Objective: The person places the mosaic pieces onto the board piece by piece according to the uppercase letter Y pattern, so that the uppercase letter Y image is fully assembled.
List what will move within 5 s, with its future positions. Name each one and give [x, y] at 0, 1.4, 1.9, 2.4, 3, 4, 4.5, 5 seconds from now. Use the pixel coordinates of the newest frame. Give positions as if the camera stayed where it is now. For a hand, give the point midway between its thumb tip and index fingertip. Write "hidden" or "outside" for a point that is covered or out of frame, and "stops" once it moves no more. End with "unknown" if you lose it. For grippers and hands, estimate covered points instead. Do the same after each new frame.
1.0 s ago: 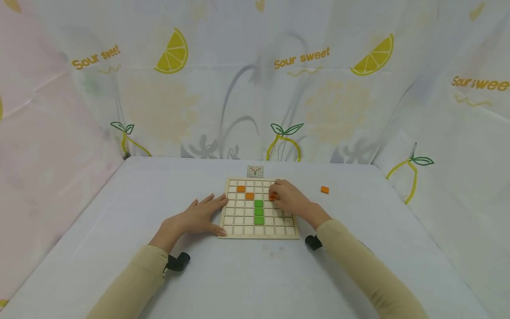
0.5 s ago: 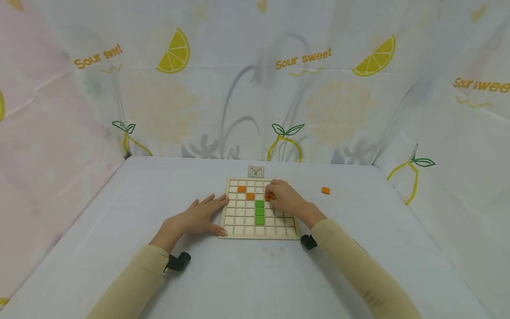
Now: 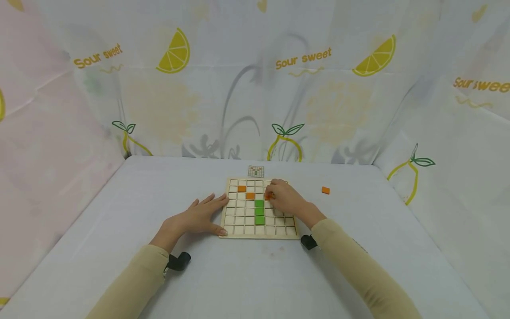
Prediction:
right hand: [264, 199] [280, 194] [292, 193] [303, 193] [315, 190] [322, 193] stops

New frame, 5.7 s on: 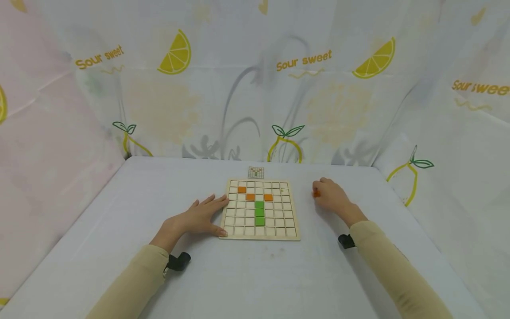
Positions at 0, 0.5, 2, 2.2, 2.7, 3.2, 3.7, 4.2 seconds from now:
orange square mosaic tile: [316, 192] [311, 192] [291, 191] [289, 191] [284, 189] [281, 189] [278, 189] hidden
right hand: [312, 196] [306, 195] [288, 195] [285, 195] [280, 193] [276, 193] [274, 193] unknown

